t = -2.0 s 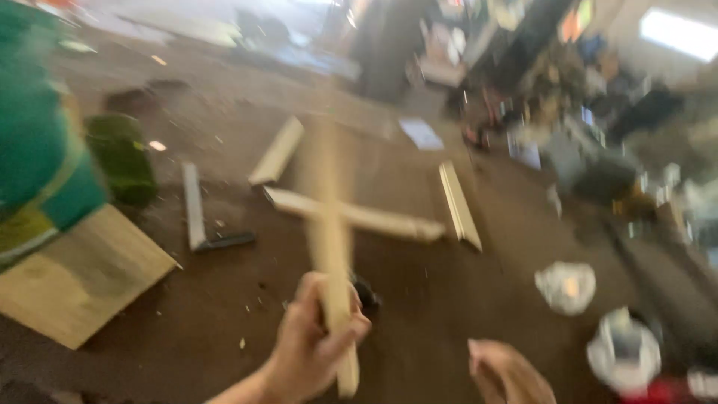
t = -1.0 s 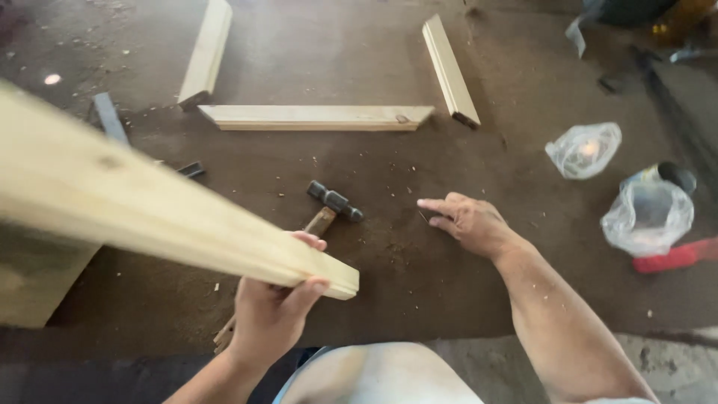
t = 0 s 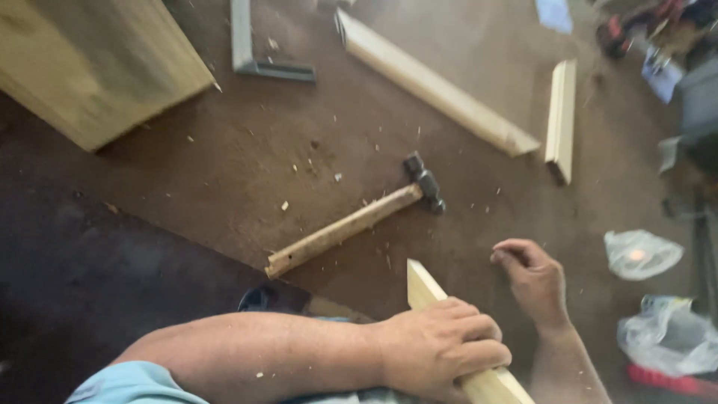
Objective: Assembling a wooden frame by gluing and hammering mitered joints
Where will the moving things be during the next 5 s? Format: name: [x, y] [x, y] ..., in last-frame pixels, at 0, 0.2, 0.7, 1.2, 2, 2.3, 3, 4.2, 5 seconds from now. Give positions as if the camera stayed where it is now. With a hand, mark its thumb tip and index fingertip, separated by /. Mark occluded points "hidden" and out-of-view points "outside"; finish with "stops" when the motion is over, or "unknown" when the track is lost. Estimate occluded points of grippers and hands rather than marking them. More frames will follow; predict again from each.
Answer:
long mitered wood piece: [488, 376] [486, 389] [483, 398] [484, 393] [484, 403] outside [473, 395] outside [495, 401]
ball-peen hammer with wooden handle: [359, 221] [359, 221] [359, 221] [359, 221] [359, 221] [359, 221] [359, 221] [384, 267] [360, 257]
small metal nail: hidden hidden [427, 268] [422, 265] [424, 267] [423, 267] [428, 267] [434, 270] [432, 230]
left hand: [468, 392]/[499, 364] [476, 384]/[488, 364] [466, 372]/[485, 365] [472, 365]/[485, 363] [475, 364]/[486, 371] [473, 366]/[485, 374] [378, 280]/[399, 245] [344, 331]/[363, 271] [316, 332]/[335, 268]
right hand: [500, 252]/[497, 249] [494, 260]/[491, 259] [439, 258]/[431, 264] [429, 256]/[425, 260] [427, 268]/[423, 271] [426, 270]/[420, 273] [427, 273]/[424, 276] [430, 277]/[429, 283] [445, 377]/[489, 325]

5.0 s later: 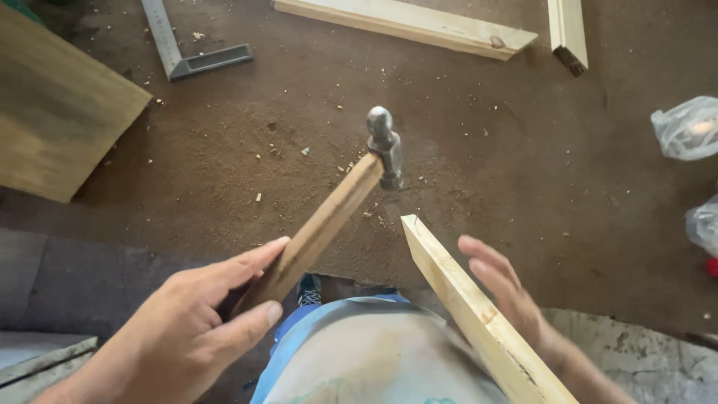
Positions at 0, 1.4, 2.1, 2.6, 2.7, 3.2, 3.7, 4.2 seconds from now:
long mitered wood piece: [499, 337] [490, 290] [484, 288] [484, 288] [485, 288] [485, 289] [556, 264] [571, 239]
ball-peen hammer with wooden handle: [323, 224] [347, 179] [347, 186] [345, 187] [349, 169] [340, 165] [293, 153] [294, 189]
left hand: [276, 312]/[287, 244] [309, 265]/[309, 196] [311, 249]/[330, 202] [306, 250]/[326, 201] [308, 243]/[321, 181] [303, 240]/[313, 180] [263, 225]/[261, 166] [287, 238]/[284, 195]
right hand: [448, 321]/[474, 259] [445, 262]/[453, 253] [439, 265]/[449, 253] [441, 264]/[449, 253] [439, 262]/[450, 252] [437, 264]/[446, 253] [478, 240]/[513, 215] [608, 253]/[570, 214]

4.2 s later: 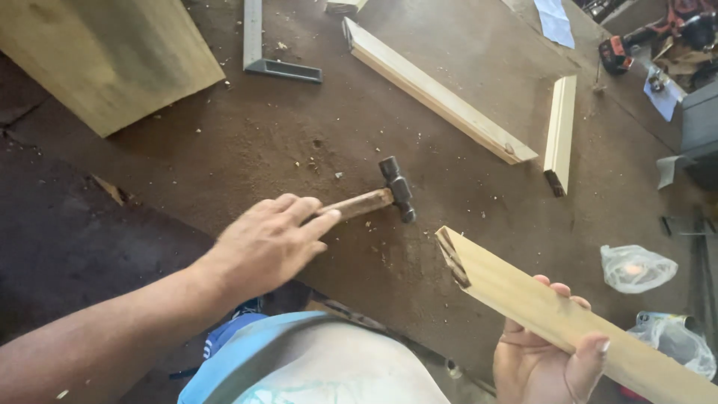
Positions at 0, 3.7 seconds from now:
long mitered wood piece: [567, 325] [439, 306]
ball-peen hammer with wooden handle: [342, 209] [406, 203]
left hand: [325, 250]/[339, 212] [287, 321]/[308, 292]
right hand: [606, 342]/[574, 304] [465, 324]/[433, 284]

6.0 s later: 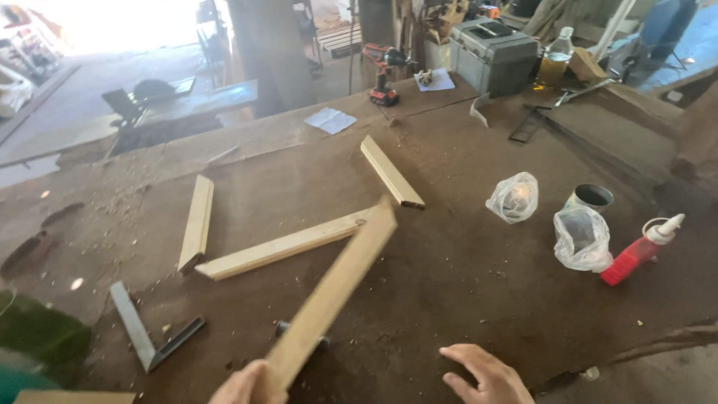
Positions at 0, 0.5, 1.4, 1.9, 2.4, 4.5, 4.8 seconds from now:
long mitered wood piece: [328, 301] [282, 207] [287, 176] stops
long mitered wood piece with dark knot: [289, 244] [289, 244] [289, 244] [289, 244] [289, 244] [225, 194] [210, 236]
left hand: [275, 386]/[266, 362] [262, 240]/[247, 234] [336, 201]/[341, 202] [383, 225]/[383, 211] [384, 227]/[378, 202] [229, 186]/[232, 189] [230, 235]/[233, 231]

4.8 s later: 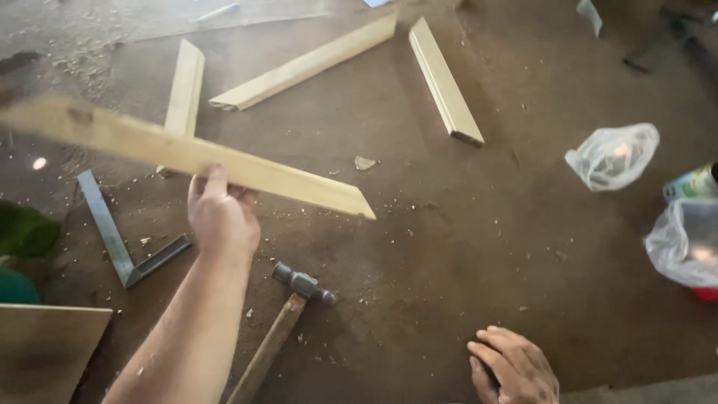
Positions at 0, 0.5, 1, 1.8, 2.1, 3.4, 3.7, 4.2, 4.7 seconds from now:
long mitered wood piece with dark knot: [191, 155] [289, 192] [319, 211] [326, 238] [331, 236] [315, 239] [312, 241] [302, 238] [319, 260]
short mitered wood piece: [444, 83] [444, 83] [444, 83] [444, 83] [444, 83] [444, 83] [440, 78] [457, 130] [466, 224]
left hand: [215, 167]/[221, 158] [296, 193]/[293, 189] [345, 227]/[336, 193] [363, 276]/[367, 229] [373, 278]/[373, 230] [379, 285]/[372, 240] [376, 284]/[365, 241] [373, 282]/[363, 241] [384, 315]/[393, 277]
right hand: [475, 353]/[472, 346] [476, 354]/[475, 346] [476, 355]/[473, 345] [485, 359]/[483, 349] [486, 366]/[486, 352] [477, 192]/[487, 173] [445, 134]/[464, 114] [456, 202]/[468, 177] [484, 353]/[481, 324]

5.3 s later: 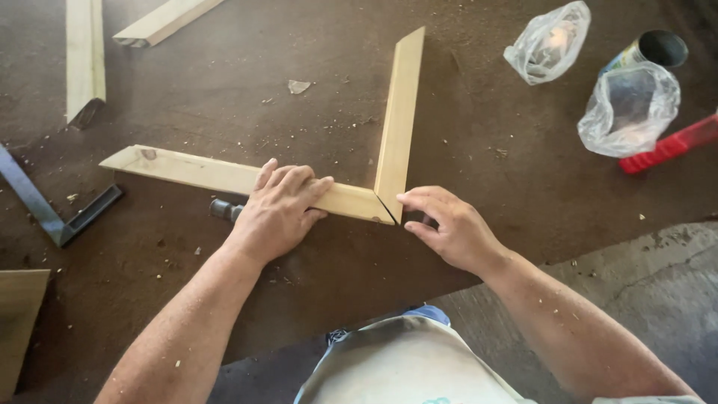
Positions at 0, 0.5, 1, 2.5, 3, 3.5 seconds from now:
long mitered wood piece with dark knot: [249, 182] [238, 177] [234, 169] [241, 155] [238, 160] [233, 166]
short mitered wood piece: [399, 123] [393, 116] [392, 109] [389, 102] [387, 102] [387, 111]
left hand: [328, 217]/[328, 183] [317, 213]/[319, 178] [318, 207]/[320, 173] [320, 197]/[323, 165] [321, 200]/[321, 169] [326, 206]/[324, 170]
right hand: [406, 224]/[397, 198] [385, 222]/[378, 193] [381, 215]/[374, 194] [374, 201]/[369, 184] [376, 204]/[370, 188] [375, 208]/[369, 195]

